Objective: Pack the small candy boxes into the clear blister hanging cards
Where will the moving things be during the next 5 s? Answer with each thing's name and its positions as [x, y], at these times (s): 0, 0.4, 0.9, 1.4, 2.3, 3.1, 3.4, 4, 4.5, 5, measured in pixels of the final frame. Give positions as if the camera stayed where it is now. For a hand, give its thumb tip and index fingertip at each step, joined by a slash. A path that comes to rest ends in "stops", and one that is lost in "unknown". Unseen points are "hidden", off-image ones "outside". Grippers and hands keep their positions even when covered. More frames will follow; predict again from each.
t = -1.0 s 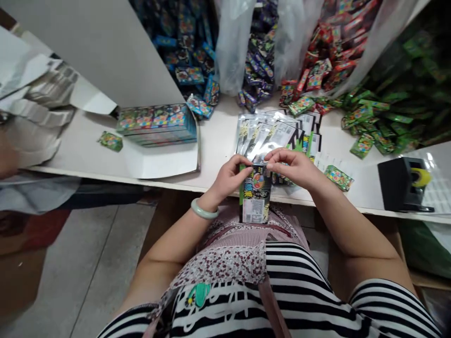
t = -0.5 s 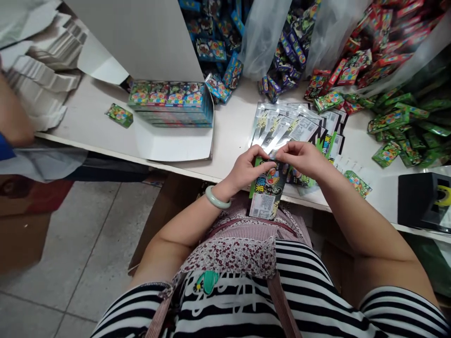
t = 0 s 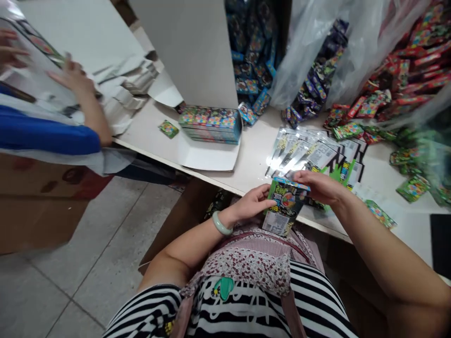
clear blister card with black and green print: [284, 206] [197, 102] [211, 111] stops
clear blister card with black and green print: hidden hidden [297, 156] [310, 162] [294, 172] [282, 161] [293, 169] [292, 192] [289, 219] [291, 220]
left hand: [278, 199]/[281, 188] [203, 112]/[204, 100] [280, 163]/[280, 144] [297, 154]/[304, 148] [282, 160]/[286, 158] [278, 157]/[282, 148] [290, 167]/[293, 161] [286, 176]/[284, 152] [286, 188]/[287, 184] [298, 191]/[293, 187]
right hand: [292, 178]/[295, 179] [300, 175]/[300, 174] [308, 161]/[321, 144] [327, 151]/[332, 153] [327, 166]/[325, 157] [311, 165]/[321, 145] [306, 170]/[312, 173] [303, 201]/[309, 186] [314, 199]/[311, 196] [311, 196]/[314, 196]

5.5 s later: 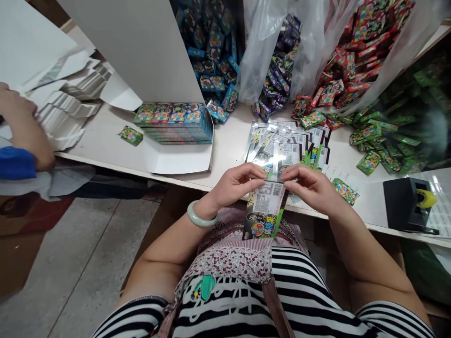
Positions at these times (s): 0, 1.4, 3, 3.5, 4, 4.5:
clear blister card with black and green print: [265, 208] [270, 208] [259, 164] [270, 162] [260, 152] [264, 161]
small green candy box: [369, 162] [369, 162] hidden [365, 164] [361, 164] [358, 165]
left hand: [266, 181]/[264, 182] [270, 180]/[268, 179] [249, 165]/[240, 150] [254, 169]/[265, 148] [257, 169]/[256, 143] [260, 180]/[259, 148]
right hand: [281, 185]/[284, 185] [284, 173]/[288, 175] unknown

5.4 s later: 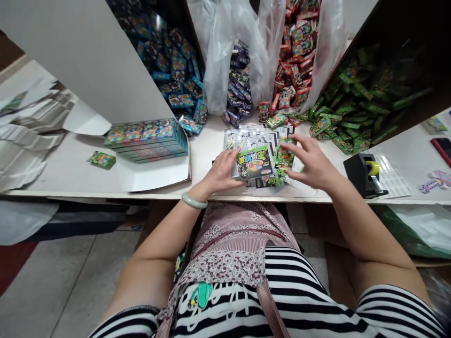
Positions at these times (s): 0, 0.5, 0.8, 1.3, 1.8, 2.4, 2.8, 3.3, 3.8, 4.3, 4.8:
clear blister card with black and green print: [252, 163] [251, 178] [260, 178] [253, 168] [239, 164] [231, 158] [232, 159] [232, 162] [238, 169] [237, 159] [227, 161]
small green candy box: [285, 156] [281, 183] [287, 180] hidden hidden hidden hidden hidden hidden hidden hidden
small red candy box: hidden hidden hidden hidden [281, 109] [280, 114] [267, 157] [265, 151] [261, 164] hidden hidden
left hand: [245, 184]/[241, 148] [242, 195]/[246, 160] [248, 200]/[255, 163] [244, 190]/[243, 155] [235, 183]/[231, 150] [229, 177]/[222, 145] [231, 178]/[223, 148] [230, 182]/[223, 150] [230, 189]/[229, 153] [235, 182]/[228, 148] [226, 183]/[215, 148]
right hand: [288, 169]/[282, 144] [290, 193]/[271, 176] [287, 194]/[275, 171] [284, 152]/[278, 147] [277, 110]/[285, 103] [281, 119]/[281, 116] [270, 148]/[264, 137] [264, 163]/[259, 143] [263, 173]/[249, 154] [254, 155]/[247, 147] [233, 120]/[234, 114]

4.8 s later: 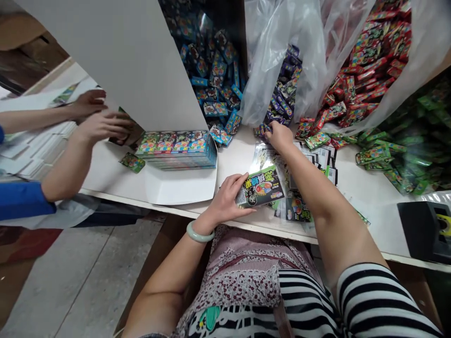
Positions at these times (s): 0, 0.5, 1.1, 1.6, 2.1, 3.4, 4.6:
clear blister card with black and green print: [260, 188] [257, 186] [263, 187] [267, 195] [274, 195] [245, 190] [276, 204]
small purple candy box: [264, 131] [298, 175] [304, 181] [303, 199] [307, 198] hidden hidden
small blue candy box: [221, 135] [221, 135] [221, 135] [221, 135] [221, 135] [282, 156] [313, 214]
left hand: [256, 212]/[250, 173] [253, 209]/[249, 173] [258, 209]/[256, 173] [257, 214]/[262, 178] [263, 215]/[265, 179] [245, 213]/[236, 175] [263, 221]/[270, 186]
right hand: [267, 133]/[269, 127] [304, 173]/[301, 168] [301, 192]/[302, 171] [311, 211]/[292, 191] [300, 212]/[288, 181] [283, 156]/[286, 155] [313, 224]/[297, 199]

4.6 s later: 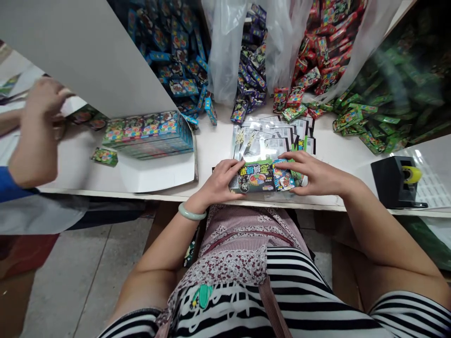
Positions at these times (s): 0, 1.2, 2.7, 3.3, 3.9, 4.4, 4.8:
clear blister card with black and green print: [255, 177] [270, 203] [271, 209] [271, 203] [275, 200] [271, 206] [265, 203]
left hand: [245, 195]/[246, 160] [263, 195]/[259, 166] [267, 189]/[267, 186] [261, 178]/[262, 176] [264, 177]/[261, 174] [270, 177]/[268, 177] [272, 177]/[266, 175]
right hand: [289, 188]/[272, 167] [282, 183]/[286, 171] [284, 181]/[287, 185] [301, 171]/[296, 168] [337, 161]/[343, 163] [273, 177]/[279, 176] [268, 172]/[276, 174]

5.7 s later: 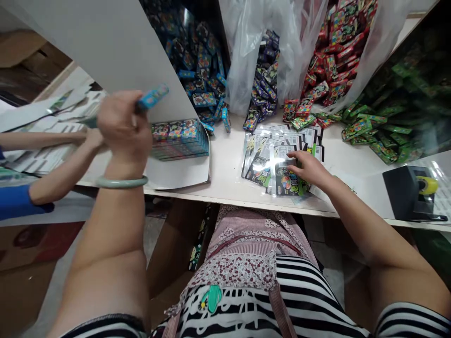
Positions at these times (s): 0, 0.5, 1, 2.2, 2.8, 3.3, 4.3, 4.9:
clear blister card with black and green print: [137, 104] [160, 131] stops
clear blister card with black and green print: [285, 171] [287, 173] [285, 173] [283, 162] [275, 169] [279, 186] [270, 212] [268, 210]
left hand: [165, 112]/[143, 96] [205, 134]/[195, 121] [275, 166]/[272, 156] [264, 166]/[273, 154] [269, 161]/[271, 161] [269, 174]/[269, 161] [269, 176]/[268, 175] [270, 173]/[266, 173]
right hand: [288, 167]/[286, 158] [281, 168]/[282, 148] [279, 172]/[289, 151] [286, 161]/[278, 164] [284, 168]/[290, 168] [282, 194]/[282, 188] [287, 181]/[288, 181] [277, 175]/[284, 175]

